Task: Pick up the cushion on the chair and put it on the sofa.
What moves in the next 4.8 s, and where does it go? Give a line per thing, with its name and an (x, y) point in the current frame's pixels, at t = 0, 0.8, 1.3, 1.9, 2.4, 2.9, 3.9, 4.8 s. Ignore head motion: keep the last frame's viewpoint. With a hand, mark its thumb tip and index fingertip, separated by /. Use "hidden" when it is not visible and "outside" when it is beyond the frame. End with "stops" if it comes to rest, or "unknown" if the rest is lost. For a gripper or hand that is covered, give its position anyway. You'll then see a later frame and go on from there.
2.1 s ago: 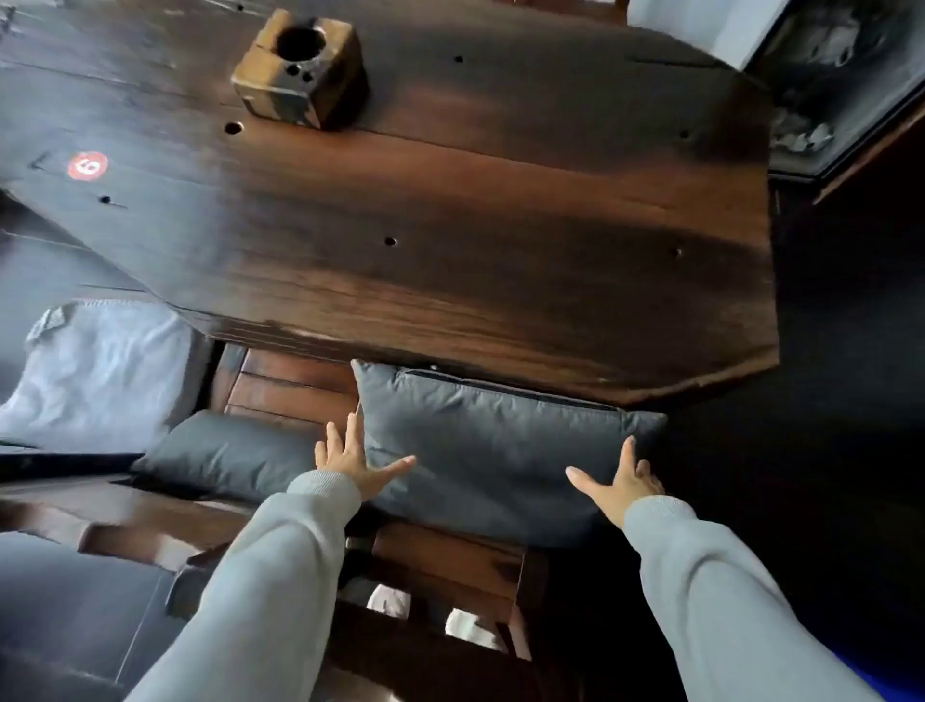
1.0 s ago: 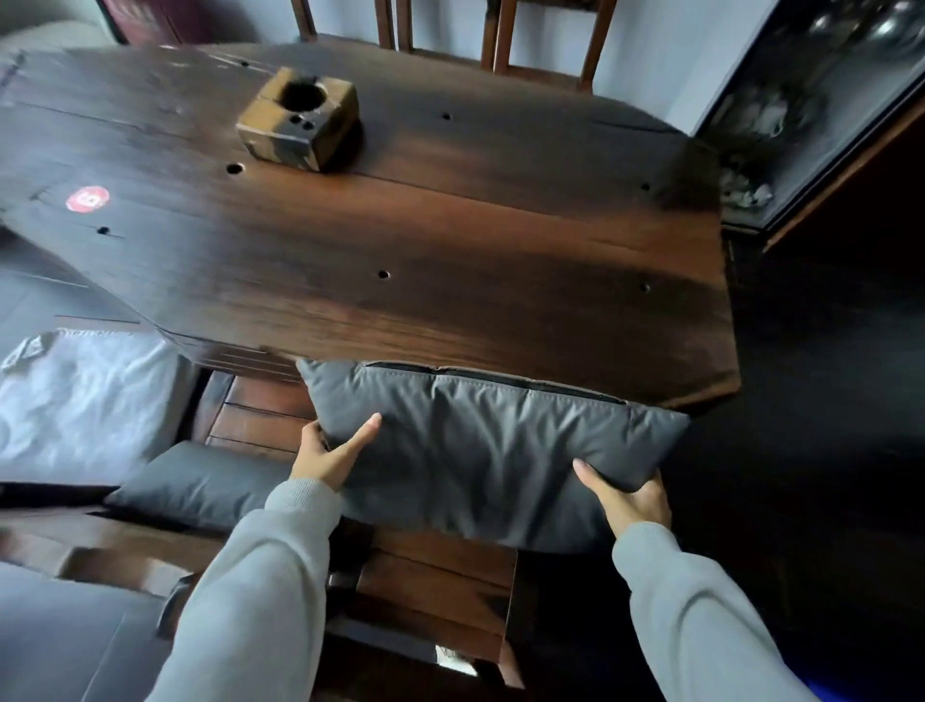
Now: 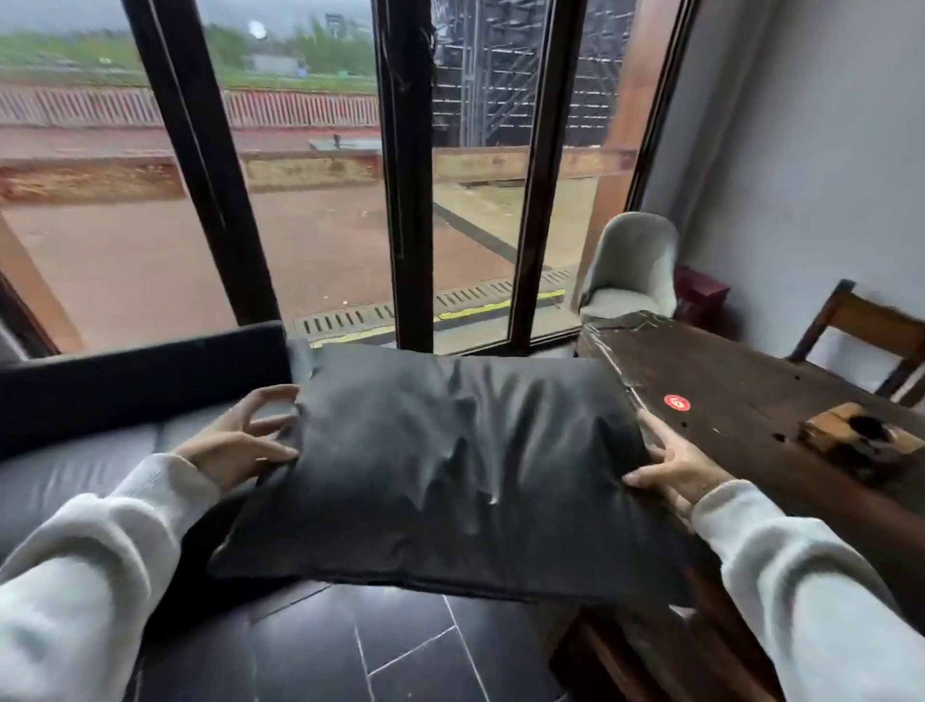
large dark gray cushion: (460, 470) (193, 370) (141, 324) (166, 311) (192, 341) (198, 343) (194, 337) (209, 336)
left hand: (295, 470)/(305, 407) (74, 403)/(34, 384) (40, 329)/(23, 329) (98, 332)/(83, 325) (137, 360)/(129, 359) (147, 348)/(133, 353) (156, 345)/(142, 335) (172, 326)/(157, 316)
right hand: (626, 483)/(625, 424) (283, 345)/(301, 339) (231, 315)/(252, 308) (231, 304)/(252, 301) (245, 334)/(260, 328) (252, 328)/(263, 332) (244, 323)/(260, 308) (251, 318)/(263, 303)

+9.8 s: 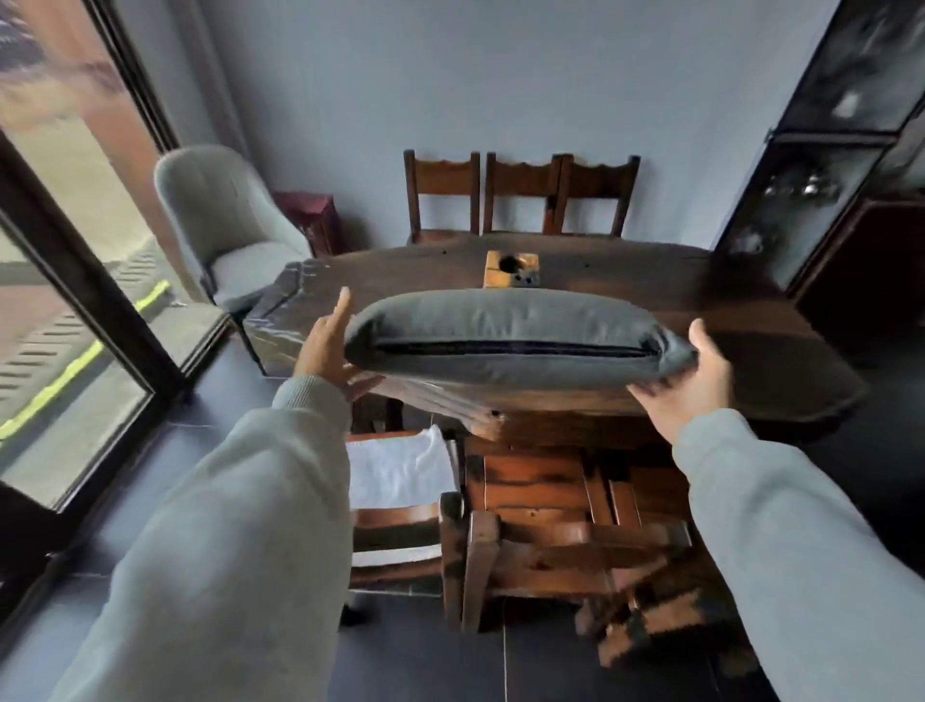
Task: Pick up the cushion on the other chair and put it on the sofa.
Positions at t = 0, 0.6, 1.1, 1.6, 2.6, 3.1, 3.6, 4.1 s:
narrow gray cushion: (513, 339) (70, 663) hidden hidden outside outside outside outside
left hand: (351, 286)/(368, 314) outside unknown
right hand: (682, 328)/(649, 333) (387, 515)/(373, 478) unknown

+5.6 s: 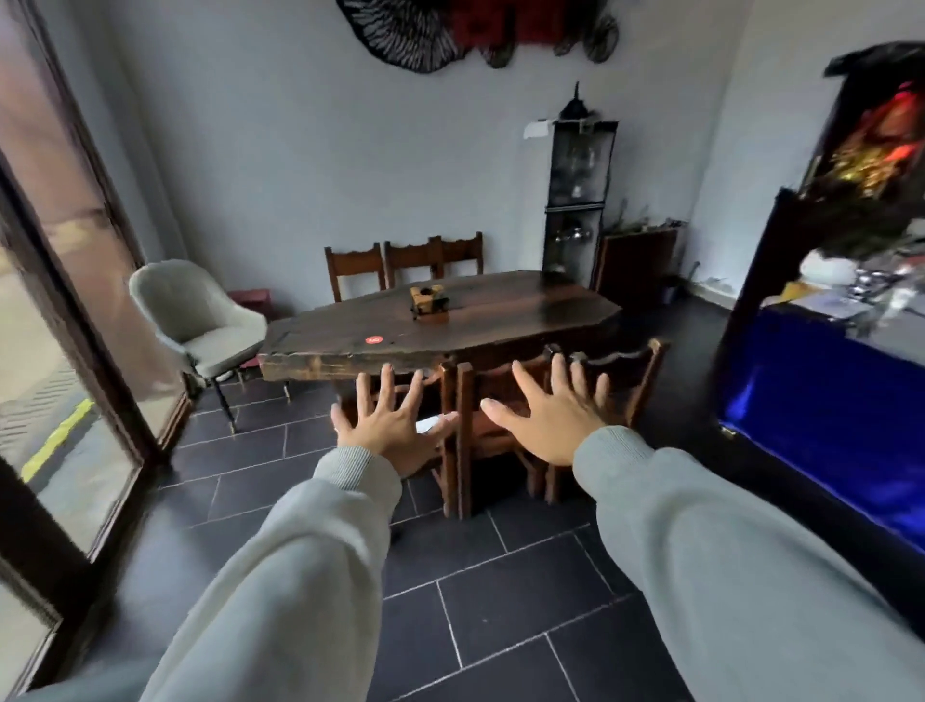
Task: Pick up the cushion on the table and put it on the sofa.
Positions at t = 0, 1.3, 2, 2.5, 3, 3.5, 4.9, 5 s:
narrow gray cushion: hidden outside outside outside outside outside (696, 441) (678, 461)
left hand: (458, 413)/(421, 368) outside outside outside outside outside (739, 448)/(742, 506) (727, 473)/(740, 543)
right hand: (487, 397)/(517, 358) outside outside outside outside outside (708, 391)/(645, 363) (686, 405)/(619, 376)

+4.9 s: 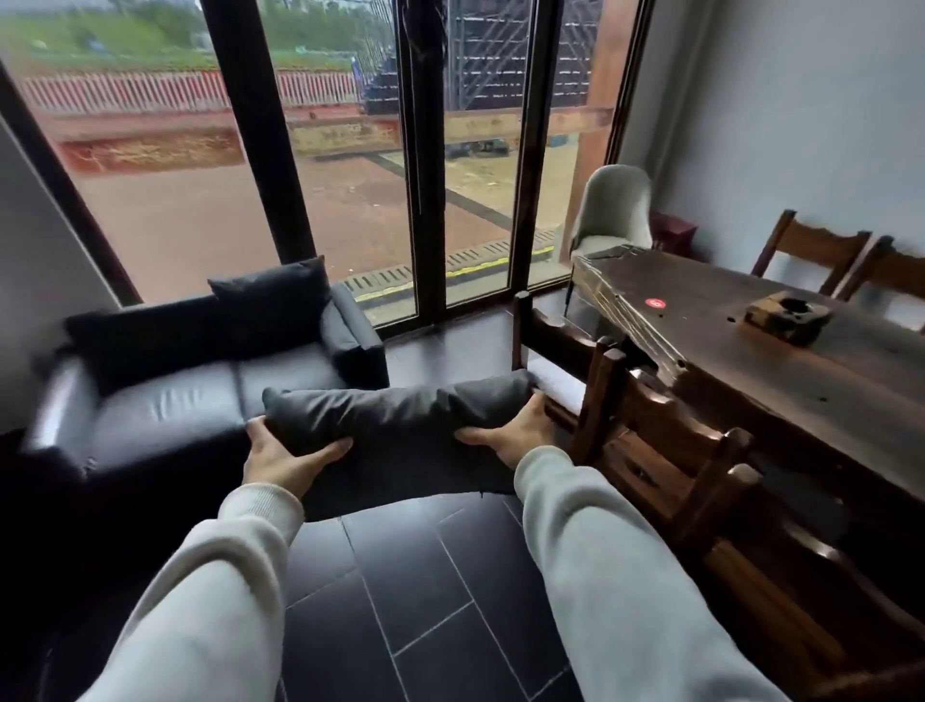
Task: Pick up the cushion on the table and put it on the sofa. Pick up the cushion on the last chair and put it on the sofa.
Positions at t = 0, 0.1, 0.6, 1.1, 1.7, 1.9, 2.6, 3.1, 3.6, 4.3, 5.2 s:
narrow gray cushion: (400, 441) (367, 420) (215, 355) (132, 318) (84, 310) (61, 326) (86, 405) (100, 421) (99, 427) (107, 396) (107, 396)
left hand: (351, 440)/(279, 422) (317, 421)/(246, 411) (160, 352)/(95, 356) (71, 312)/(12, 323) (38, 298)/outside (23, 318)/outside (70, 411)/(48, 427) (94, 427)/(69, 457) (95, 433)/(77, 464) outside outside
right hand: (452, 432)/(525, 397) (414, 401)/(477, 367) (235, 328)/(293, 300) (143, 286)/(188, 262) (96, 275)/(119, 253) (59, 281)/(86, 274) (83, 367)/(95, 363) (95, 383)/(98, 377) (90, 389)/(92, 384) outside outside

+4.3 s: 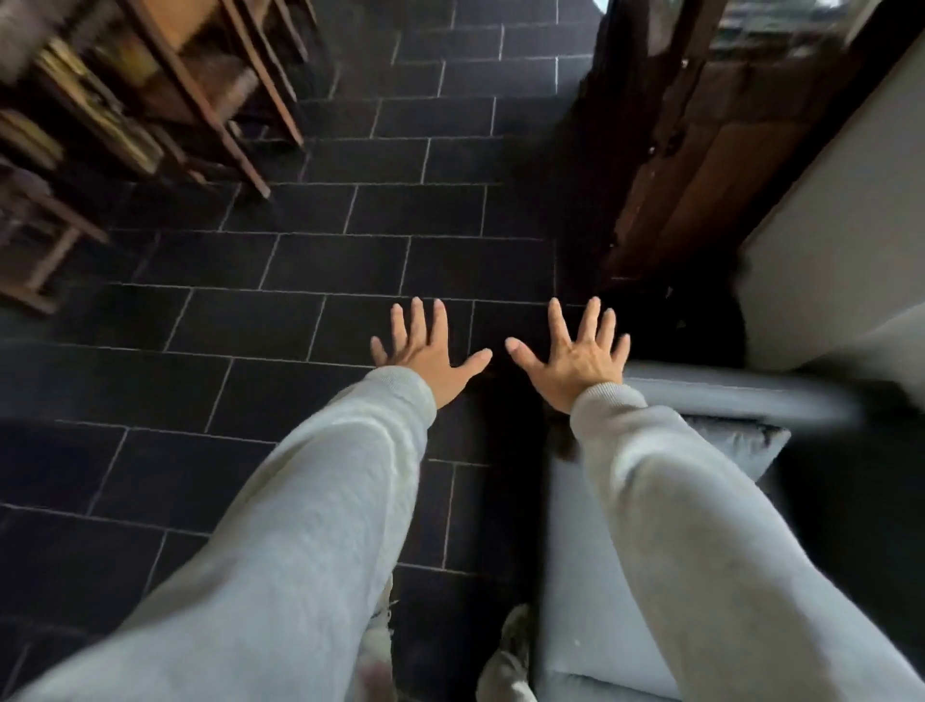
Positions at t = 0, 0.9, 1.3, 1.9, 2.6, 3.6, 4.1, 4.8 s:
left hand: (488, 348)/(437, 300) outside outside outside outside outside outside outside
right hand: (509, 337)/(557, 300) outside outside outside outside outside outside outside

